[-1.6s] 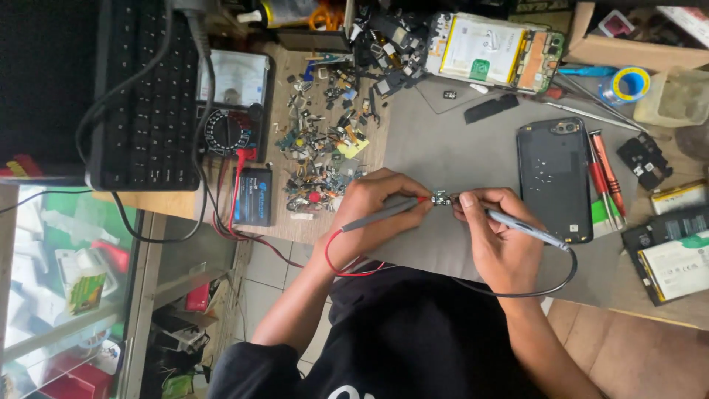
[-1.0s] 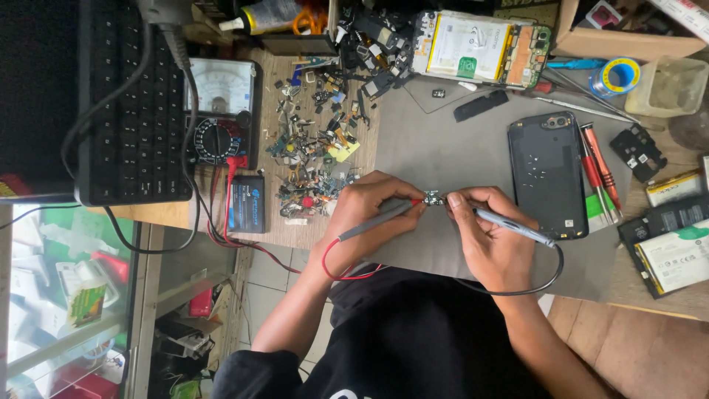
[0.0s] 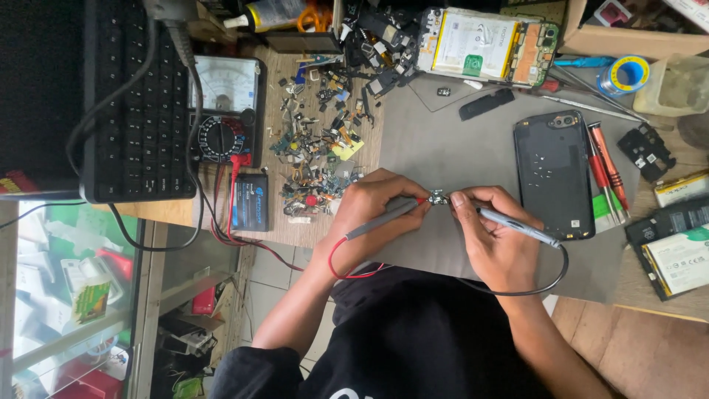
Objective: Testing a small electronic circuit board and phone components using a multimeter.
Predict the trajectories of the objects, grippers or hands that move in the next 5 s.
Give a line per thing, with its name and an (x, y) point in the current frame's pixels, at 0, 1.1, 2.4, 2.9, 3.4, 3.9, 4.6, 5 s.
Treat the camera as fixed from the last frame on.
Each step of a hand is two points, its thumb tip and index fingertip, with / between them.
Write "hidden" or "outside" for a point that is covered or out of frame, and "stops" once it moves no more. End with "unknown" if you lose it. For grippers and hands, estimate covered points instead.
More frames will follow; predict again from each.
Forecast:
left hand: (427, 212)/(426, 200) (415, 215)/(421, 207) (413, 212)/(416, 208) (413, 216)/(417, 209) (415, 215)/(418, 209) (421, 218)/(419, 202) stops

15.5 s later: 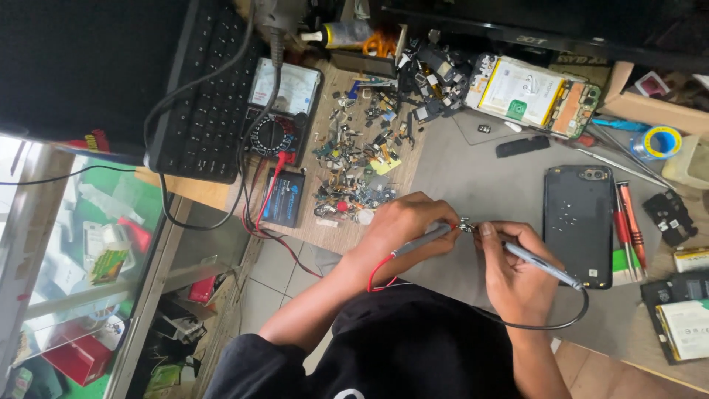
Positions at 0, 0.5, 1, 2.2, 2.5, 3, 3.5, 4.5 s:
grey multimeter probe with red lead: (424, 239) (424, 241) (424, 240) (425, 239) (426, 240) (426, 240) (426, 240) (401, 233)
grey multimeter probe with black lead: (534, 259) (532, 260) (534, 259) (534, 259) (534, 260) (534, 260) (534, 260) (486, 265)
left hand: (455, 237)/(458, 230) (454, 238)/(456, 231) (453, 239)/(454, 232) (454, 239)/(454, 234) (454, 239)/(456, 234) (455, 238)/(454, 234) (454, 239)/(456, 231) (449, 223)/(453, 216)
right hand: (485, 227)/(485, 230) (485, 229)/(485, 230) (484, 227)/(484, 228) (483, 227)/(485, 229) (483, 228)/(484, 229) (484, 228)/(486, 229) (484, 227)/(484, 228) (464, 238)/(465, 222)

